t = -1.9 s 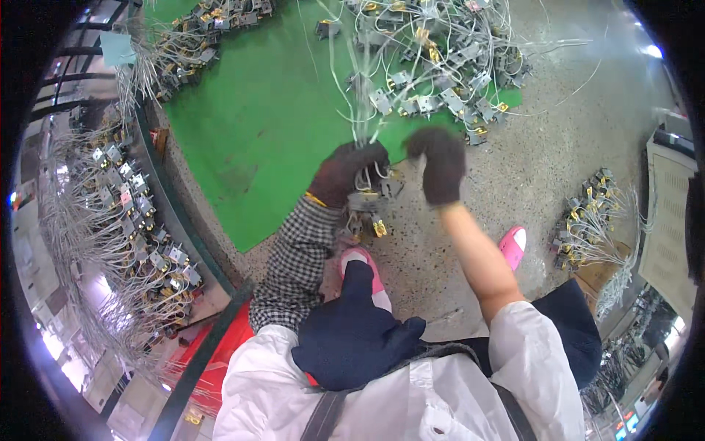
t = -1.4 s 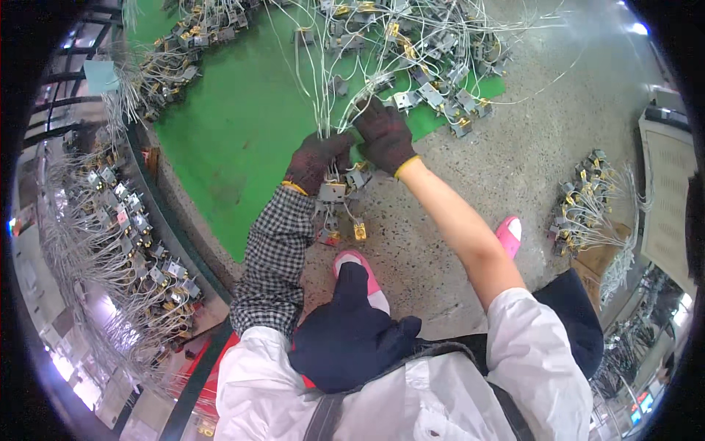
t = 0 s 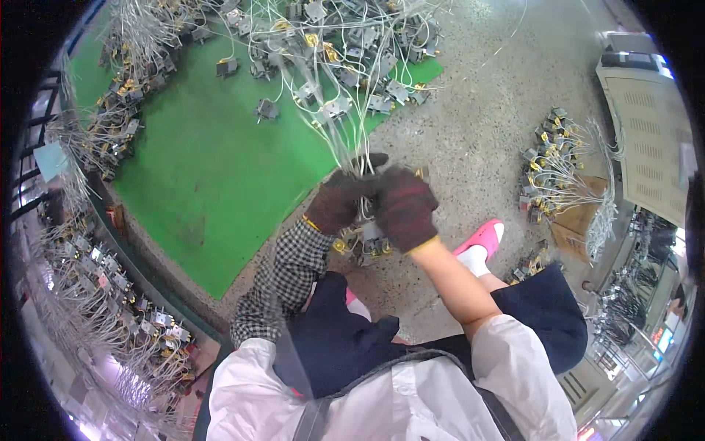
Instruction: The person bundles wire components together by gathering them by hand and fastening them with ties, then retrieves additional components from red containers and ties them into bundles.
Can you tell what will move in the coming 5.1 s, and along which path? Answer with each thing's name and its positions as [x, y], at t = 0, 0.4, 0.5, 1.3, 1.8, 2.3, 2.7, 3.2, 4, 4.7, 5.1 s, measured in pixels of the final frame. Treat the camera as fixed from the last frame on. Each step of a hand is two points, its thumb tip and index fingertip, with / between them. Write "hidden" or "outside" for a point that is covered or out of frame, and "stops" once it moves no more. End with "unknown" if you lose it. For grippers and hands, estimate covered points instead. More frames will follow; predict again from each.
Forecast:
bundle of grey wires with yellow-grey components: [361, 193] [346, 178] [347, 180] [341, 190] [337, 190] [359, 185] [325, 197] [338, 191] [380, 191] [408, 188] [454, 260]
small bunch of grey wired components: hidden [387, 96] [387, 96] [418, 116] [402, 125] [415, 108] [434, 105] [391, 147] hidden hidden hidden
left hand: [371, 177]/[381, 164] [336, 146]/[347, 173] [336, 150]/[348, 178] [333, 152]/[343, 175] [330, 152]/[341, 174] [346, 150]/[354, 172] [330, 161]/[339, 178] [342, 156]/[356, 160] [389, 158]/[394, 172] [371, 150]/[353, 123] [320, 1]/outside
right hand: [384, 188]/[389, 174] [398, 78]/[416, 72] [387, 77]/[407, 70] [419, 83]/[428, 84] [411, 93]/[407, 89] [403, 74]/[407, 87] [439, 82]/[445, 80] [374, 128]/[390, 120] [396, 217]/[407, 194] [390, 155]/[391, 155] [448, 264]/[447, 263]

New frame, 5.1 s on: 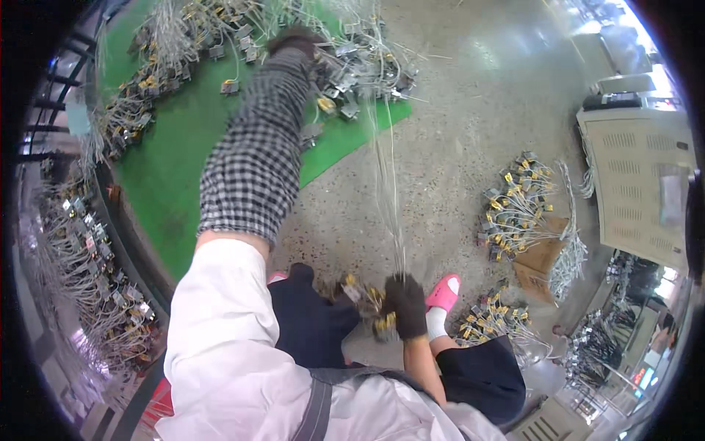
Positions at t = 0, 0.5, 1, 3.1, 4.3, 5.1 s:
bundle of grey wires with yellow-grey components: [394, 281] [457, 327] [445, 240] [533, 284] [476, 264] [595, 350]
left hand: [312, 41]/[302, 35] [305, 45]/[291, 33] [449, 210]/[463, 139] [522, 188]/[508, 158] [454, 176]/[433, 153] [618, 167]/[590, 167]
right hand: [388, 284]/[388, 283] [452, 328]/[461, 323] [458, 223]/[457, 220] [620, 258]/[655, 242] [499, 255]/[478, 158] unknown

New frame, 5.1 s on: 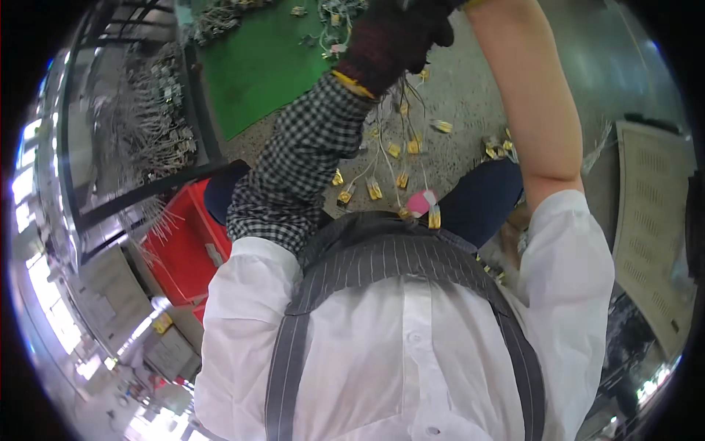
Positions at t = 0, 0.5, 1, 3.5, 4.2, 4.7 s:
bundle of grey wires with yellow-grey components: [397, 127] [426, 116] [410, 112] [429, 97] [413, 104] [427, 109]
single wire with yellow-grey component: hidden hidden hidden [361, 126] [461, 131] [415, 85]
left hand: [441, 21]/[434, 31] [446, 88]/[451, 81] [443, 90]/[447, 87] [222, 136]/[217, 136] [461, 141]/[455, 119] [410, 89]/[410, 75]

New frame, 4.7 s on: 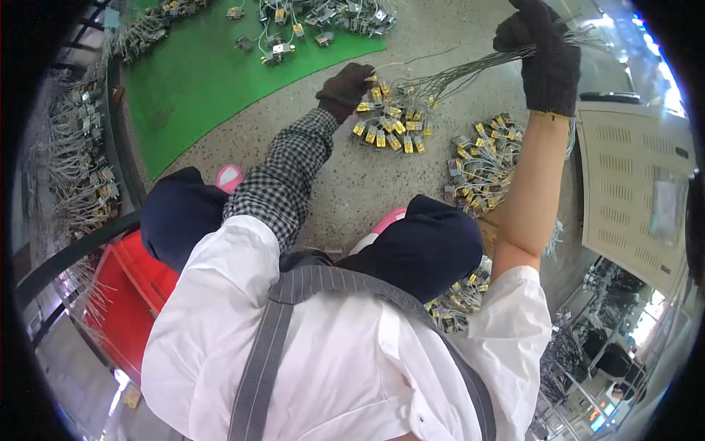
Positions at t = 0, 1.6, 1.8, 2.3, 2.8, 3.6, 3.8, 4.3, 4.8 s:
bundle of grey wires with yellow-grey components: [430, 94] [421, 105] [426, 102] [402, 80] [407, 81] [420, 88] stops
white tie strip: hidden hidden hidden hidden [539, 259] [462, 93] [449, 86] [445, 97] [449, 93]
left hand: [368, 86]/[368, 69] [443, 56]/[455, 43] [407, 45]/[418, 43] [417, 48]/[411, 63] [426, 57]/[417, 68] [450, 88]/[450, 84] [446, 97]/[446, 88] [446, 89]/[443, 91] [444, 85]/[442, 92]
right hand: [536, 4]/[517, 3] outside outside [532, 244]/[537, 243] [550, 261]/[548, 257] [481, 99]/[487, 93] [472, 94]/[478, 84] [429, 106]/[422, 104] [481, 106]/[477, 98]

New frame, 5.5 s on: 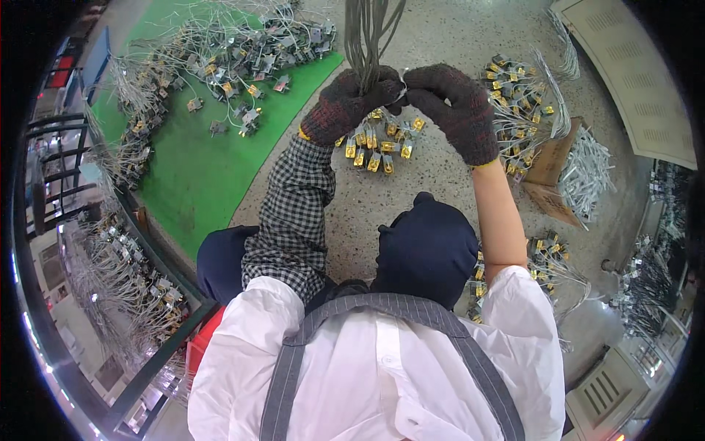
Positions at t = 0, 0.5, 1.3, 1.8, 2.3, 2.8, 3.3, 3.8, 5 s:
white tie strip: [402, 90] [401, 107] [402, 109] [395, 104] [437, 94] [366, 115] [374, 87] [375, 104] [399, 54]
left hand: [393, 87]/[401, 83] [397, 88]/[400, 87] [392, 84]/[394, 87] [392, 85]/[395, 84] [392, 80]/[393, 82] [416, 113]/[392, 63] [381, 69]/[411, 70] [369, 61]/[362, 75] [353, 67]/[386, 68]
right hand: [415, 94]/[412, 79] [413, 98]/[411, 86] [421, 92]/[420, 81] [409, 87]/[399, 99] [533, 88]/[526, 79] [415, 109]/[407, 103] [342, 53]/[326, 52] [355, 100]/[358, 89] [380, 48]/[382, 51]

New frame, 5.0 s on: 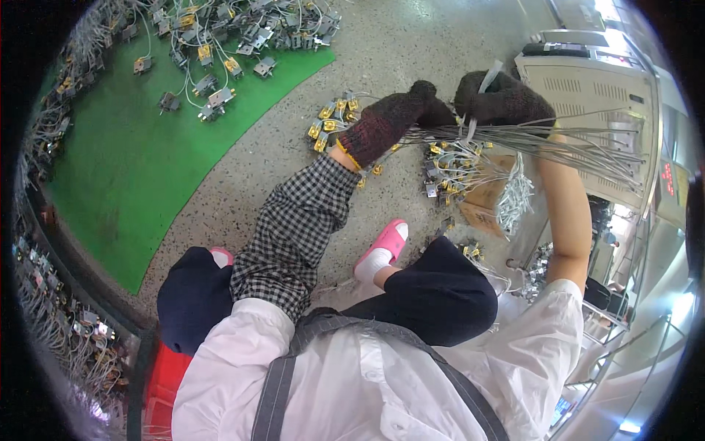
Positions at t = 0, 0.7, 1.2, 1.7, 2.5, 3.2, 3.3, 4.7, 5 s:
bundle of grey wires with yellow-grey components: [435, 135] [440, 135] [441, 137] [424, 132] [443, 137] [438, 135] [426, 128] [203, 185] [60, 248]
white tie strip: [476, 116] [455, 119] [428, 109] [438, 112] [456, 119] [449, 123] [437, 115] hidden hidden
left hand: [426, 102]/[438, 109] [430, 120]/[454, 106] [424, 116]/[439, 109] [422, 114]/[425, 105] [436, 111]/[438, 96] [446, 121]/[436, 109] [433, 87]/[430, 96] [194, 137]/[180, 115] unknown
right hand: [471, 107]/[464, 106] [463, 107]/[469, 99] [457, 164]/[454, 148] [414, 112]/[403, 97] [450, 112]/[433, 100] [459, 112]/[454, 100] [454, 100]/[452, 93] unknown

